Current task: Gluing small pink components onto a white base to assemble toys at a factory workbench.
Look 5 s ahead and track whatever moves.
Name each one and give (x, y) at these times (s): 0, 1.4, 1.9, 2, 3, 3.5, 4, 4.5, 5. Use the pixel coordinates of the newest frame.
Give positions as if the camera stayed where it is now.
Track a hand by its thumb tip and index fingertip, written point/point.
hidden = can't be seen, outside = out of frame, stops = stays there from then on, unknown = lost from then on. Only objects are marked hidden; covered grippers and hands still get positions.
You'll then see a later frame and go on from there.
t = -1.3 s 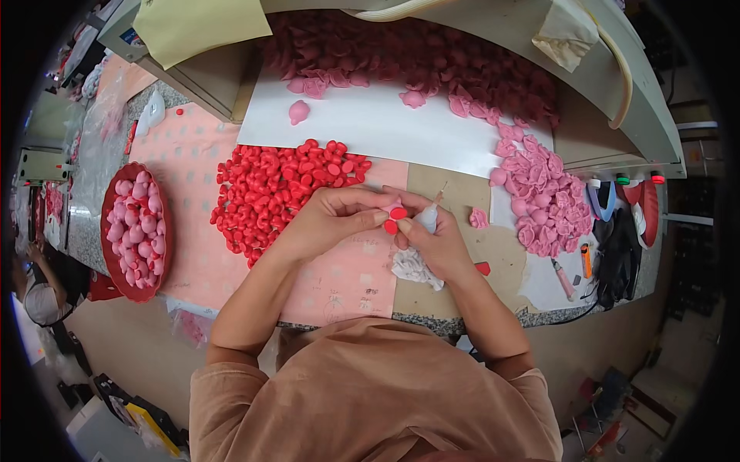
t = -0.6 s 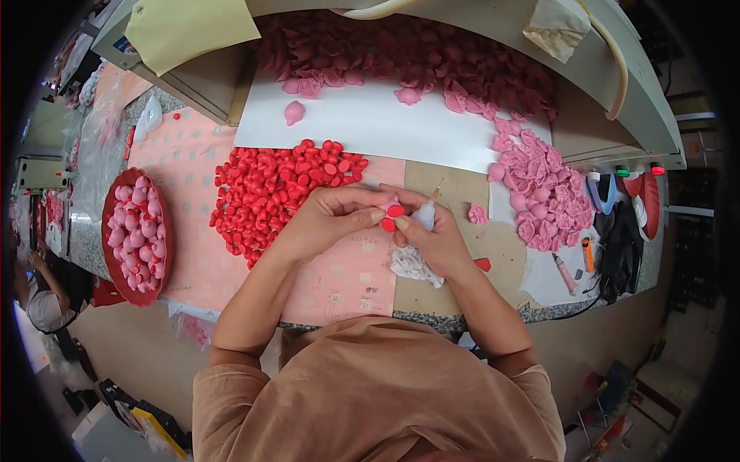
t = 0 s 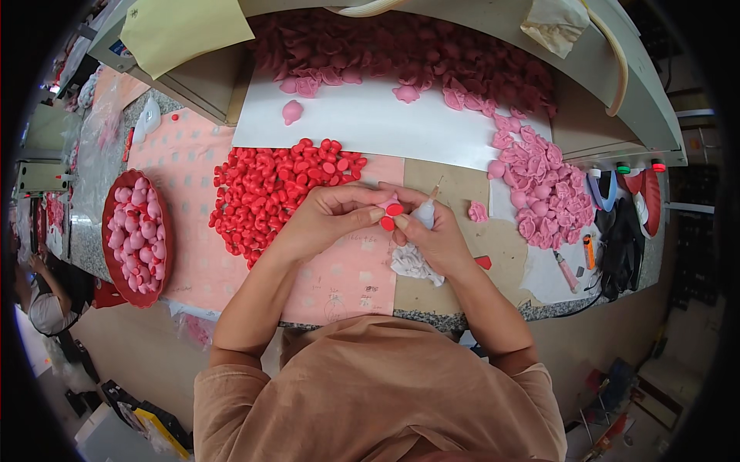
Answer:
pink toy figure with red feet: (390, 213) (387, 201) (387, 196) (385, 196) (381, 207) (377, 201) (384, 201) stops
needle-tip glue bottle: (422, 215) (426, 210) (433, 212) (438, 212) (445, 208) (460, 193) (478, 186) (463, 194) (456, 194)
left hand: (375, 215)/(388, 194) (392, 221)/(393, 183) (387, 215)/(392, 175) (387, 217)/(390, 177) (390, 227)/(388, 193) (386, 221)/(384, 187) (389, 221)/(394, 186) (390, 220)/(394, 183) (391, 218)/(396, 179)
right hand: (396, 218)/(386, 192) (403, 204)/(393, 186) (428, 190)/(405, 178) (447, 183)/(414, 177) (422, 207)/(435, 184) (442, 205)/(446, 180) (497, 180)/(475, 183) (461, 187)/(462, 190) (452, 187)/(457, 191)

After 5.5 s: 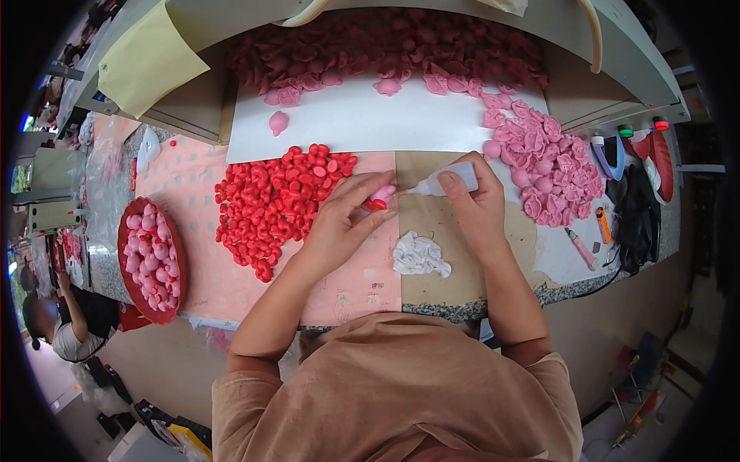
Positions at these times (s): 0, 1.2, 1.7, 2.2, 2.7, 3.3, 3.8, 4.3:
pink toy figure with red feet: (380, 196) (381, 197) (381, 197) (381, 197) (381, 197) (380, 193) (377, 196) (359, 176)
needle-tip glue bottle: (449, 180) (448, 186) (448, 187) (448, 188) (449, 186) (465, 168) (457, 185) (423, 249)
right hand: (441, 174)/(449, 179) (433, 187)/(448, 184) (433, 189)/(447, 187) (433, 189)/(447, 187) (433, 188)/(447, 186) (486, 156)/(466, 171) (434, 192)/(448, 167) (418, 263)/(417, 245)

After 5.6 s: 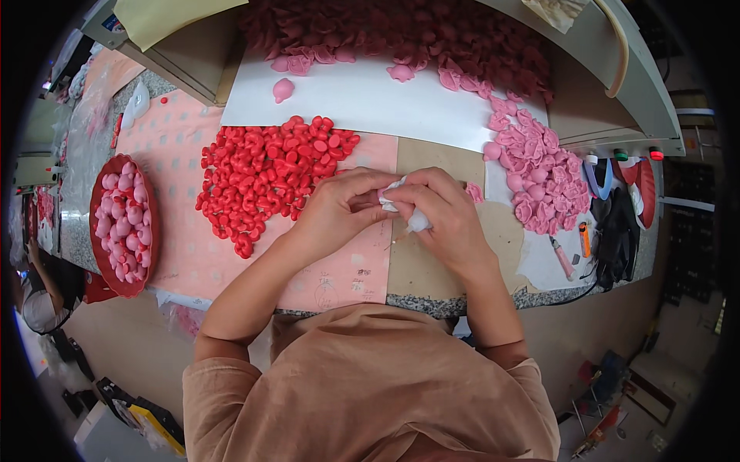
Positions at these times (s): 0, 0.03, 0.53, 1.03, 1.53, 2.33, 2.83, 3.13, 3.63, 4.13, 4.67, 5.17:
pink toy figure with red feet: (378, 194) (378, 195) (385, 187) (390, 186) (392, 190) stops
needle-tip glue bottle: (419, 219) (418, 219) (449, 208) (472, 193) (437, 196) (435, 196) stops
crumpled white cloth: (391, 196) (390, 196) (419, 185) (428, 173) (426, 165) stops
right hand: (403, 205)/(398, 193) (401, 204)/(398, 192) (428, 198)/(421, 184) (437, 185)/(436, 165) (405, 195)/(394, 179) (405, 198)/(396, 184) stops

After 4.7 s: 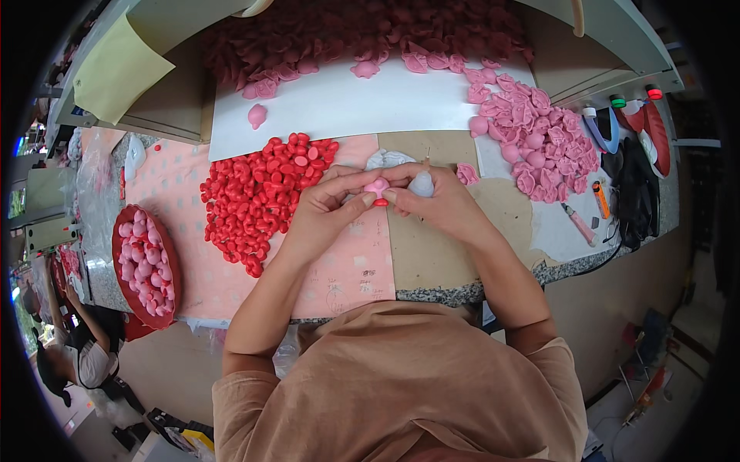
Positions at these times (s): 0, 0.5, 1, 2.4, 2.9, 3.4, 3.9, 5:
pink toy figure with red feet: (378, 191) (378, 191) (378, 191) (377, 189) (377, 190) (351, 172) (368, 188) (369, 188)
needle-tip glue bottle: (421, 185) (421, 185) (421, 185) (421, 184) (420, 184) (470, 163) (500, 236) (421, 167)

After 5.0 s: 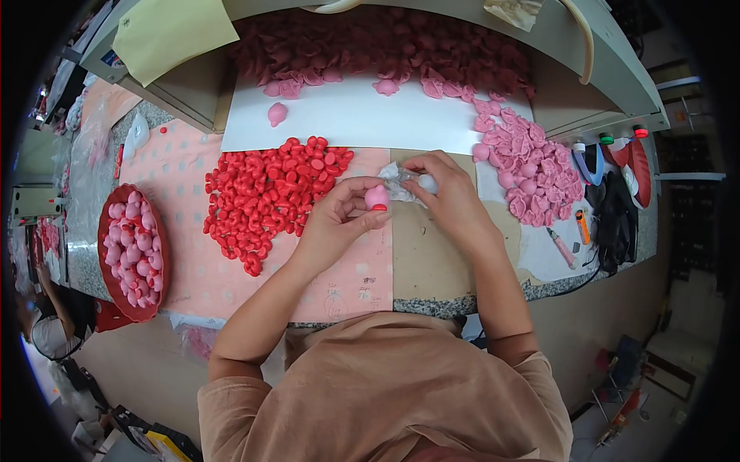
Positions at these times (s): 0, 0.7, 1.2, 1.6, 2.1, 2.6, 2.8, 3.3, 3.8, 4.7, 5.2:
needle-tip glue bottle: (427, 185) (448, 187) (431, 193) (426, 195) (424, 194) (422, 192) (422, 194) (420, 195) (421, 193) (426, 195) (427, 193)
small flat red scrap: hidden (410, 179) (392, 192) (385, 195) (383, 194) (382, 192) (382, 195) (381, 197) (380, 196) (386, 199) (387, 198)
right hand: (410, 183)/(411, 169) (418, 179)/(411, 172) (400, 196)/(399, 189) (393, 198)/(392, 192) unknown

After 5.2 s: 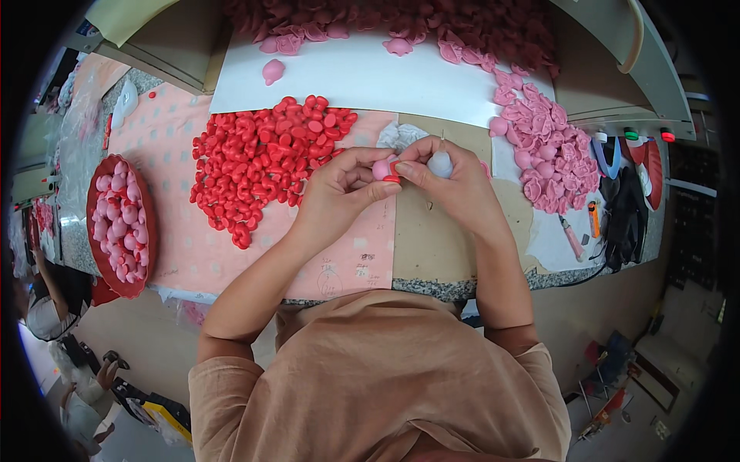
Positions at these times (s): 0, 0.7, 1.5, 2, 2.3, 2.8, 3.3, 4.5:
needle-tip glue bottle: (439, 165) (456, 183) (449, 160) (437, 158) (427, 157) stops
small flat red scrap: (394, 167) (414, 202) (407, 197) (407, 197) (407, 197) (407, 197) (407, 197) hidden
right hand: (398, 169)/(400, 164) (427, 185)/(427, 181) (407, 172)/(411, 166) (402, 158)/(396, 154) (396, 158)/(390, 155) (398, 159)/(388, 154) (405, 155)/(394, 155) (397, 158)/(399, 152)

